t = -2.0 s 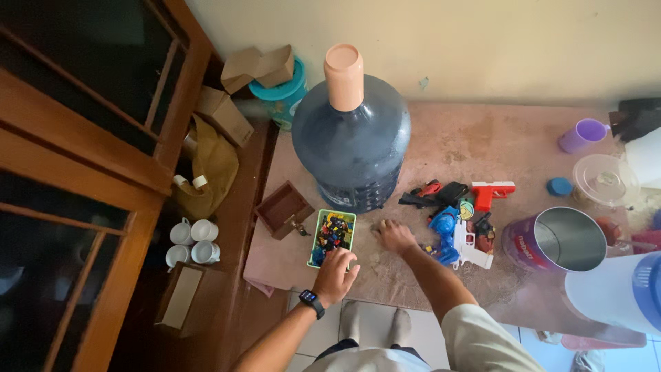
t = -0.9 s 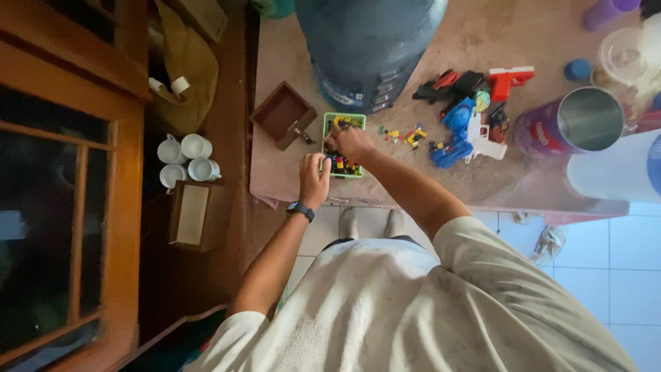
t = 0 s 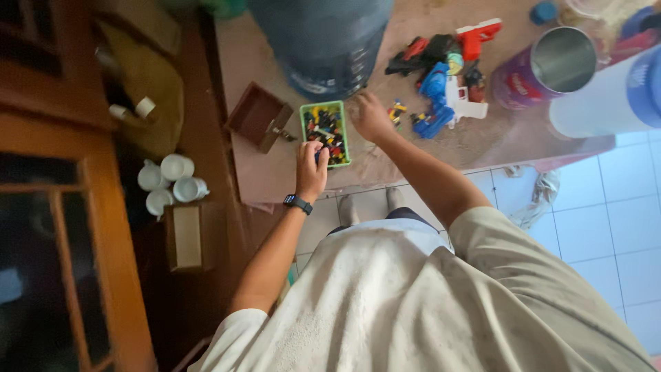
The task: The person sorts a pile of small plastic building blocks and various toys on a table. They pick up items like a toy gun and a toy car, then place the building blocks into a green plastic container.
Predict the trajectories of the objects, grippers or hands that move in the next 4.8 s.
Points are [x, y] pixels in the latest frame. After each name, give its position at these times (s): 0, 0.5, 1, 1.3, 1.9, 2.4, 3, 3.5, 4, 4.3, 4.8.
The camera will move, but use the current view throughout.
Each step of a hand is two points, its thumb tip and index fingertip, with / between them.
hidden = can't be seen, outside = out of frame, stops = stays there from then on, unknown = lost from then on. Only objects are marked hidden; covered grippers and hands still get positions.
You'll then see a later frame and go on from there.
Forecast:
blue toy gun: [435, 121] [435, 121] [448, 104] [443, 104] [442, 121] stops
small bunch of colorful building blocks: [397, 112] [397, 112] [397, 112] [397, 112] [397, 112] [392, 105] hidden hidden [377, 112] [377, 109] [369, 106]
left hand: [326, 149]/[321, 146] [371, 143]/[365, 134] [384, 138]/[378, 129] [388, 141]/[382, 132] [376, 148]/[369, 140] [373, 151]/[365, 143] [369, 155]/[362, 149] [374, 155]/[368, 150] [373, 154]/[365, 150] [372, 157]/[365, 155] [339, 156]/[337, 158]
right hand: [351, 112]/[353, 98] [385, 126]/[386, 104] [421, 131]/[416, 121] [405, 139]/[405, 113] [396, 133]/[397, 113] [387, 122]/[382, 114] [370, 146]/[356, 127] [366, 134]/[365, 110] [362, 127]/[366, 116] [364, 119]/[373, 112] [363, 108]/[366, 107]

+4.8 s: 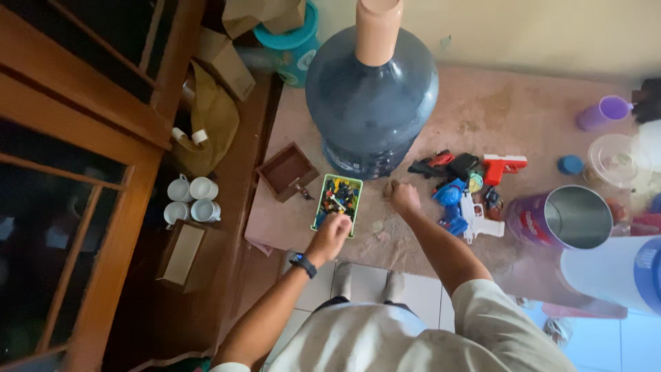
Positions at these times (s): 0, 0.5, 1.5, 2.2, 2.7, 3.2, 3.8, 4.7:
blue toy gun: [454, 223] [454, 223] [454, 223] [457, 218] [450, 207] stops
small bunch of colorful building blocks: [390, 189] [340, 186] hidden hidden hidden hidden hidden hidden
few yellow and black building blocks: hidden [410, 198] [410, 198] [410, 198] [394, 186] [401, 187] [410, 188] [394, 192]
left hand: [350, 223]/[349, 224] [319, 200]/[324, 201] [350, 206]/[350, 204] [392, 215]/[387, 212] [386, 218]/[381, 214] [374, 221]/[370, 218] stops
right hand: [388, 185]/[392, 185] [339, 186]/[344, 189] [407, 193]/[416, 179] [414, 215]/[417, 206] [396, 193]/[395, 182] [383, 159]/[391, 153] [369, 190]/[362, 171] [390, 194]/[395, 183]

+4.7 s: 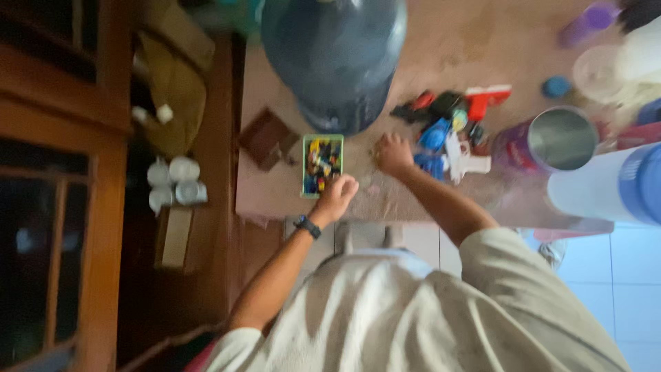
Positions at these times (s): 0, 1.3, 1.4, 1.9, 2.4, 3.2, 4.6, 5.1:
few yellow and black building blocks: [376, 153] [368, 156] [367, 155] [363, 145] [312, 155] hidden hidden hidden
left hand: [357, 186]/[354, 184] [357, 198]/[354, 200] [353, 197]/[350, 199] [320, 180]/[324, 182] [302, 181]/[307, 182] [371, 166]/[365, 145] [377, 168]/[379, 163] [378, 166]/[381, 163]
right hand: [373, 157]/[377, 145] [373, 163]/[372, 155] [375, 160]/[378, 157] [361, 142]/[366, 144] [314, 152]/[324, 158] [382, 172]/[389, 157] [410, 178]/[405, 173] [411, 177]/[405, 174]

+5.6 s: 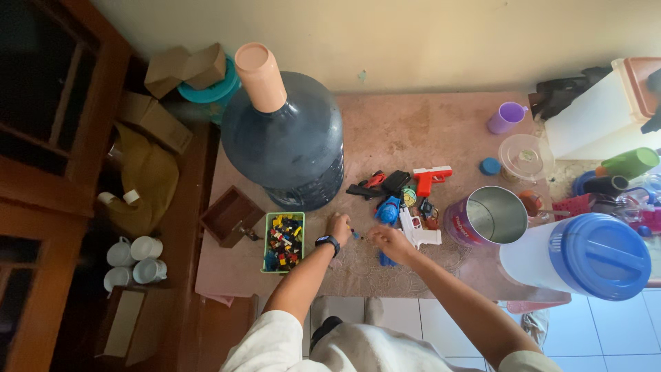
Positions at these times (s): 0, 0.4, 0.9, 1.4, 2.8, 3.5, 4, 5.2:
left hand: [348, 228]/[350, 220] [347, 226]/[350, 222] [346, 224]/[348, 222] [348, 227]/[348, 224] [306, 246]/[303, 239] [287, 248]/[282, 245] [278, 250]/[274, 246] [284, 246]/[280, 241]
right hand: [375, 238]/[370, 235] [375, 239]/[370, 236] [378, 239]/[373, 236] [374, 238]/[369, 237] [344, 225]/[342, 213] [337, 219]/[338, 213] [336, 218]/[339, 211] [305, 211]/[307, 206]

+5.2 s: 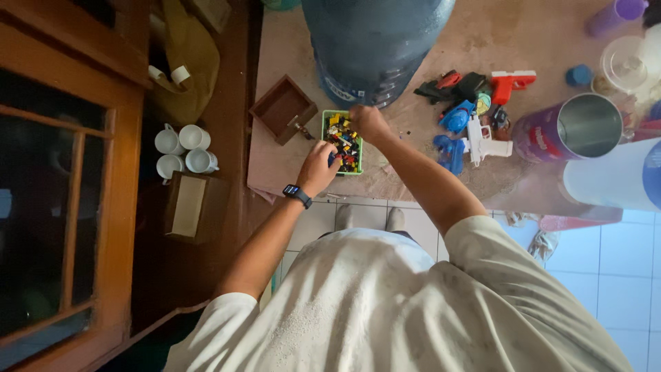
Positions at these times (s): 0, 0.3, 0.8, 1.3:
left hand: [338, 159]/[334, 153] [352, 157]/[350, 148] [381, 153]/[376, 132] [383, 134]/[384, 131]
right hand: [350, 123]/[352, 117] [397, 128]/[396, 115] [400, 136]/[399, 129] [409, 149]/[405, 137]

